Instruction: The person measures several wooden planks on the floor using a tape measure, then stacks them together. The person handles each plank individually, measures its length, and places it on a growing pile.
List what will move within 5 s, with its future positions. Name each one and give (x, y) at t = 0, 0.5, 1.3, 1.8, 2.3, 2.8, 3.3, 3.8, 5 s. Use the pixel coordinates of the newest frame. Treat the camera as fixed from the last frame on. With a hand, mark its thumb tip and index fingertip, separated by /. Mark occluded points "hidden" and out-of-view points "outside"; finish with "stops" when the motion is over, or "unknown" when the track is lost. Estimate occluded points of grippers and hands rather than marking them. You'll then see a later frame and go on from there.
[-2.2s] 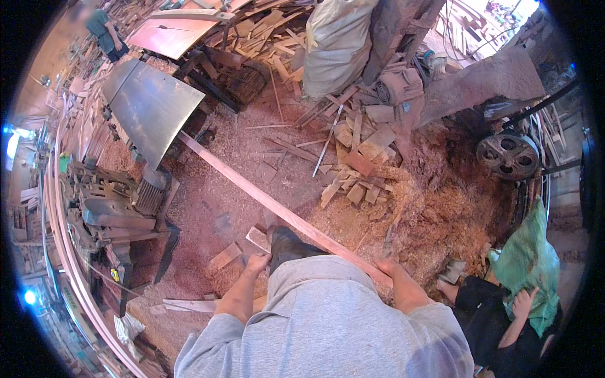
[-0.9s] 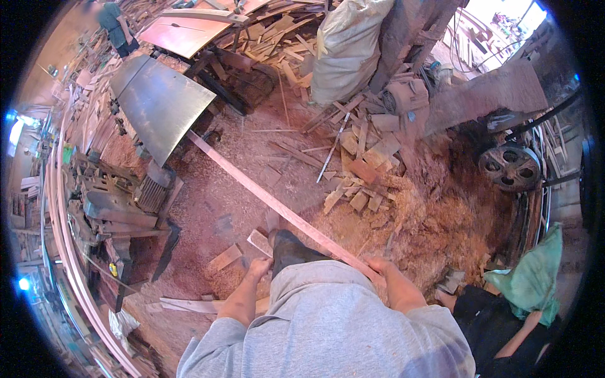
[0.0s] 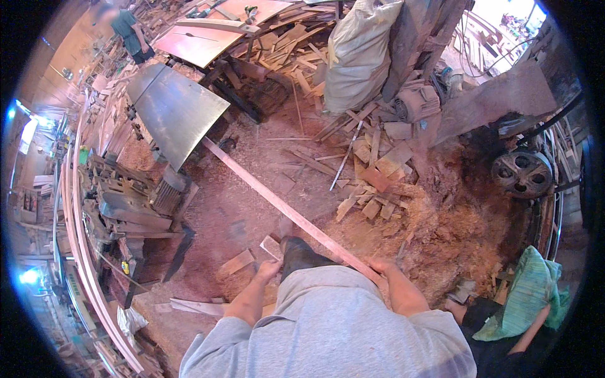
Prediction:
long narrow wooden board: (286, 209) (281, 206) (296, 214) (289, 210) (300, 224) (309, 231) (315, 233) (319, 236) (310, 229)
left hand: (283, 260)/(282, 266) (283, 262)/(283, 266) (290, 256)/(286, 259) (292, 253)/(287, 258) (292, 250)/(288, 253) (278, 247)/(271, 242) (281, 236)/(273, 234) stops
right hand: (364, 257)/(367, 262) (364, 254)/(366, 261) (421, 289)/(417, 295) (431, 285)/(411, 292) (416, 287)/(404, 294) (406, 275)/(402, 278) (406, 274)/(398, 277) (403, 271)/(393, 276) (387, 263)/(380, 269)

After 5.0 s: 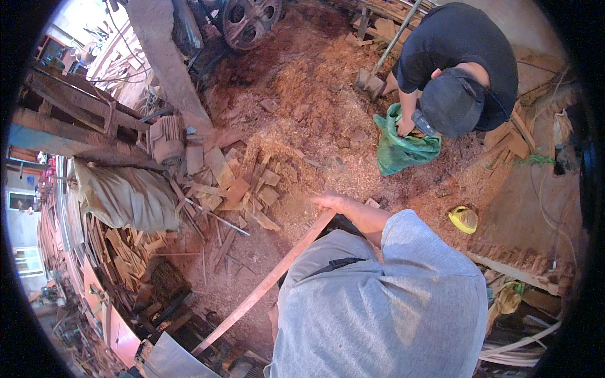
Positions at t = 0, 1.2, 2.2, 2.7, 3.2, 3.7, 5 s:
long narrow wooden board: (267, 283) (262, 292) (257, 297) (252, 301) (247, 309) (244, 311) (272, 270)
left hand: (278, 299)/(279, 303) (278, 300)/(279, 304) (281, 303)/(282, 306) (278, 299)/(273, 296) (289, 275)/(281, 265) (287, 272)/(278, 268) (284, 277)/(281, 262)
right hand: (310, 201)/(319, 206) (300, 219)/(309, 220) (292, 228)/(304, 231) (302, 224)/(310, 219) (369, 269)/(355, 258) (365, 269)/(351, 263) (344, 318)/(327, 299)

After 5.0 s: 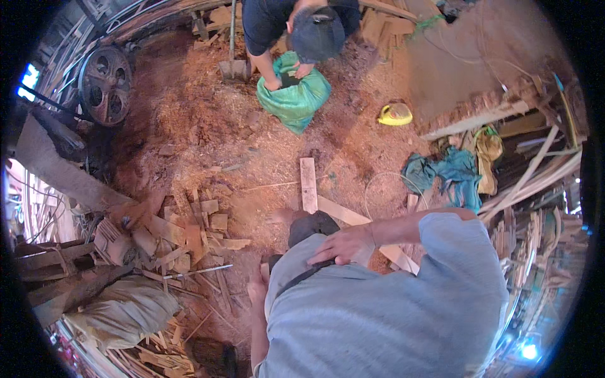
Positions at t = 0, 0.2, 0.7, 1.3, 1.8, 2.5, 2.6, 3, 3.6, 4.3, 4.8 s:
long narrow wooden board: (266, 274) (275, 306) (267, 318) (267, 325) (264, 356) stops
left hand: (273, 271)/(261, 261) (277, 274)/(260, 260) (276, 280)/(260, 267) (278, 256)/(267, 259) (391, 221)/(391, 223) (407, 189)/(407, 188) (406, 198)/(407, 197) (412, 205)/(411, 203) (407, 199)/(406, 196) (407, 197)/(406, 197) (414, 198)/(411, 198)
right hand: (339, 267)/(314, 262) (366, 300)/(345, 284) (395, 324)/(377, 303) (409, 170)/(406, 161) (339, 132)/(339, 125) (333, 160)/(331, 154) (345, 159)/(341, 153) (338, 166)/(339, 158) (350, 159)/(346, 154) (359, 163)/(352, 158) (372, 162)/(362, 165)

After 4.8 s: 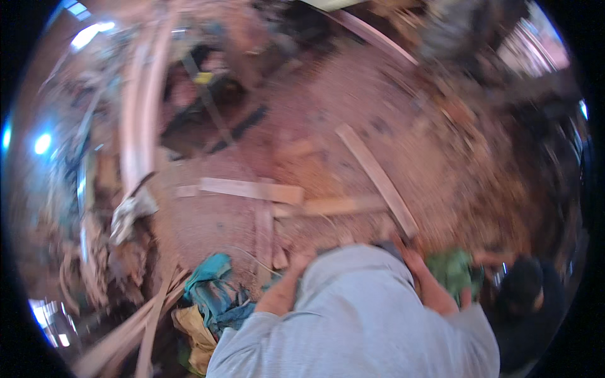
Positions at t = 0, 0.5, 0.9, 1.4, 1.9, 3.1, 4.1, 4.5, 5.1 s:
yellow tape measure: (202, 78) (202, 78) (202, 78) (202, 78) (225, 77) hidden (372, 166) (365, 152) (357, 157)
long flat wooden plank: (378, 178) (378, 178) (378, 178) (378, 178) (378, 178) (378, 168) (358, 154) (350, 155) (357, 158)
left hand: (312, 254)/(312, 254) (322, 247)/(324, 246) (326, 237)/(321, 240) (324, 228)/(325, 232) (338, 211)/(341, 218) (364, 207)/(364, 211) (361, 177)/(361, 179) (349, 173)/(345, 168) (359, 179)/(345, 169)
right hand: (399, 252)/(400, 245) (409, 240)/(411, 241) (412, 222)/(417, 226) (241, 78)/(236, 71) (237, 81)/(232, 75) (393, 206)/(405, 200) (372, 164)/(374, 168) (374, 150)/(372, 154) (361, 164)/(363, 159)

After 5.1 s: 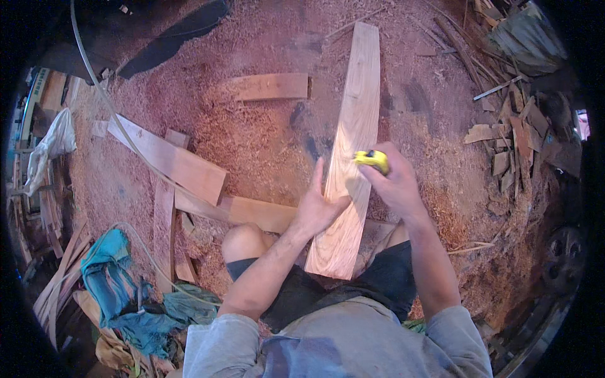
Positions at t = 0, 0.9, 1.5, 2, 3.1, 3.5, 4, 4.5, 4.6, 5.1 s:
yellow tape measure: (372, 161) (407, 181) (401, 181) (394, 226) (378, 276) (412, 277) (435, 286) (424, 259) (417, 258) (412, 254)
long flat wooden plank: (354, 142) (356, 149) (355, 151) (358, 131) (392, 161) (428, 157) (444, 163) (487, 151) (484, 149) (478, 158)
left hand: (346, 198)/(318, 160) (347, 196)/(326, 159) (347, 197)/(326, 161) (339, 200)/(329, 167) (364, 253)/(370, 230) (394, 195)/(388, 161) (416, 153)/(427, 175) (473, 115)/(485, 129) (473, 116)/(481, 125) (466, 138)/(463, 142)
right hand: (365, 167)/(373, 157) (409, 185)/(408, 184) (402, 185)/(403, 183) (398, 209)/(396, 209) (361, 252)/(350, 243) (400, 244)/(372, 240) (442, 237)/(414, 246) (426, 229)/(416, 238) (420, 230)/(411, 239) (417, 224)/(408, 234)

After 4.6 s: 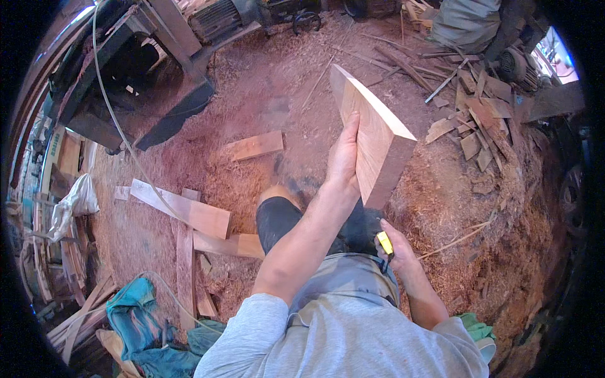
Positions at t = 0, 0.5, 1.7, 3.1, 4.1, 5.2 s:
yellow tape measure: (385, 243) (381, 241) (416, 184) (327, 216) (451, 275) (342, 236)
long flat wooden plank: (371, 130) (375, 139) (368, 134) (390, 124) (390, 124) hidden
shorter pale wooden plank: (180, 208) (180, 208) (180, 208) (231, 189) (345, 162) (358, 132)
left hand: (356, 114)/(375, 117) (367, 131)/(376, 136) (238, 222)/(241, 227) (232, 225)/(247, 224) (342, 166)/(343, 166) (250, 276)/(256, 275)
right hand: (385, 221)/(382, 232) (382, 218)/(379, 230) (405, 170)/(409, 170) (308, 190)/(320, 196) (451, 247)/(452, 238) (327, 236)/(328, 225)

